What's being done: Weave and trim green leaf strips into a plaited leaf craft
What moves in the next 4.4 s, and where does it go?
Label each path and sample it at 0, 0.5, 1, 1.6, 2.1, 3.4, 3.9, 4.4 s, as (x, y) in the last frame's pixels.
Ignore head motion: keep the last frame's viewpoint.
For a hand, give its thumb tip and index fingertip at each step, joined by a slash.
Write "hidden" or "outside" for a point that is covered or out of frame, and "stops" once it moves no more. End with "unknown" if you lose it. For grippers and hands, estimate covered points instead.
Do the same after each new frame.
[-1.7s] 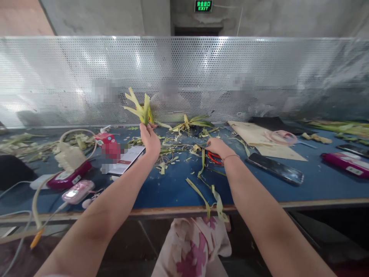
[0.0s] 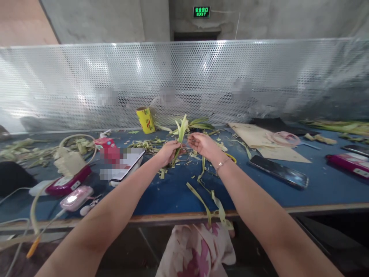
plaited green leaf bundle: (180, 138) (174, 137) (155, 132) (162, 130) (169, 137) (167, 139) (170, 137) (183, 135)
left hand: (182, 144)/(183, 145) (179, 140)/(177, 142) (158, 136)/(159, 137) (166, 135)/(167, 138) (172, 140)/(172, 141) (170, 139)/(171, 139) (170, 135)/(171, 137) (185, 141)/(184, 145)
right hand: (193, 135)/(192, 135) (180, 150)/(180, 147) (202, 133)/(201, 135) (199, 142)/(199, 139) (181, 151)/(178, 151) (182, 146)/(176, 142) (181, 142)/(179, 150) (193, 131)/(192, 131)

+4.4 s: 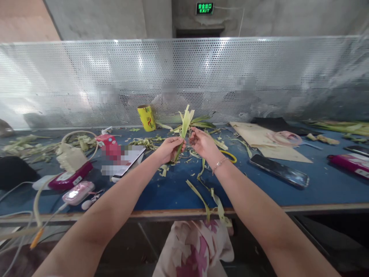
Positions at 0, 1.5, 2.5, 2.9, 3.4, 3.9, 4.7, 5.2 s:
left hand: (185, 139)/(184, 143) (181, 133)/(181, 140) (189, 141)/(186, 144) (185, 134)/(184, 143) (183, 136)/(180, 137) (180, 134)/(176, 137) (185, 135)/(179, 140) (185, 135)/(179, 140)
right hand: (194, 129)/(193, 129) (185, 136)/(187, 137) (185, 149)/(174, 144) (184, 142)/(180, 144) (187, 140)/(183, 140) (187, 136)/(185, 137) (181, 141)/(184, 141) (184, 140)/(186, 141)

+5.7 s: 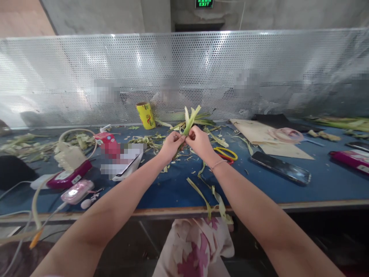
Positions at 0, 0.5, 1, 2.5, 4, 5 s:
plaited green leaf bundle: (186, 130) (185, 130) (184, 129) (183, 132) (176, 131) (172, 127)
left hand: (188, 135)/(180, 139) (187, 135)/(180, 139) (185, 135)/(179, 139) (187, 135)/(181, 135) (173, 130)/(171, 133) (173, 127)/(169, 131)
right hand: (187, 138)/(191, 137) (187, 137)/(185, 138) (185, 137)/(185, 135) (186, 133)/(184, 133) (181, 139)/(183, 141) (190, 131)/(193, 135)

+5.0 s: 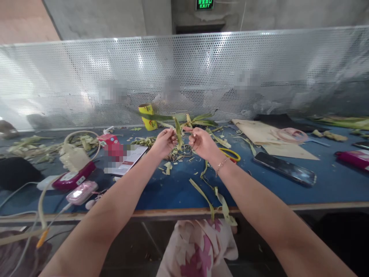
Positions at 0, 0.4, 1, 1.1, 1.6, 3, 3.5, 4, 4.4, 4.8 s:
plaited green leaf bundle: (175, 128) (165, 137) (162, 141) (162, 140) (161, 140) (172, 152) (170, 152) (173, 145) (176, 151) (186, 152)
left hand: (175, 128)/(171, 132) (180, 132)/(179, 135) (173, 134)/(167, 136) (171, 134)/(164, 135) (168, 134)/(159, 135) (185, 142)/(184, 145) (176, 140)/(178, 142) (180, 136)/(176, 137) (182, 137)/(179, 140) (186, 145)/(187, 144)
right hand: (192, 132)/(196, 135) (188, 130)/(192, 137) (179, 138)/(186, 142) (178, 140)/(185, 143) (177, 145)/(184, 147) (184, 153)/(185, 159) (179, 152)/(182, 159) (185, 144)/(184, 148) (188, 143)/(185, 142) (187, 142)/(184, 141)

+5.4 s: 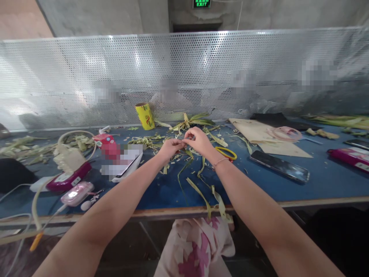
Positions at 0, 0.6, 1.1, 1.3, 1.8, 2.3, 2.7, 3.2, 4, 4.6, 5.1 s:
plaited green leaf bundle: (186, 152) (183, 152) (181, 153) (181, 153) (182, 153) (181, 152) (178, 151) (181, 149) (166, 145) (171, 145) (175, 146)
left hand: (188, 145)/(186, 146) (185, 143)/(184, 145) (183, 144)/(183, 145) (183, 144)/(183, 145) (184, 144)/(183, 145) (183, 142)/(182, 142) (183, 141)/(182, 141) (183, 141)/(184, 140) (176, 138)/(173, 143) unknown
right hand: (184, 139)/(185, 139) (186, 142)/(184, 143) (187, 142)/(185, 143) (185, 143)/(185, 144) (184, 145)/(184, 147) (187, 144)/(185, 145) (183, 144)/(182, 144) (183, 144)/(182, 145) (181, 154)/(184, 157) (176, 163)/(175, 167) (178, 148)/(180, 148)

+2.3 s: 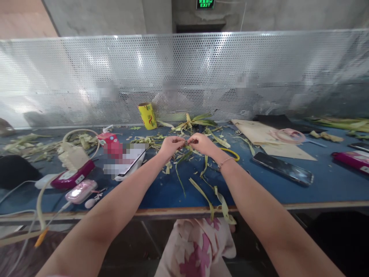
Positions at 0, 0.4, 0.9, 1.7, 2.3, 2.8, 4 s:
plaited green leaf bundle: (183, 152) (181, 151) (184, 148) (169, 145) (174, 145) (178, 146) (174, 149)
left hand: (186, 142)/(185, 142) (186, 141)/(185, 141) (186, 141)/(187, 140) (179, 138)/(176, 143) unknown
right hand: (189, 144)/(188, 145) (186, 143)/(185, 144) (186, 144)/(185, 145) (184, 154)/(187, 157) (178, 162)/(178, 167) (181, 148)/(183, 148) unknown

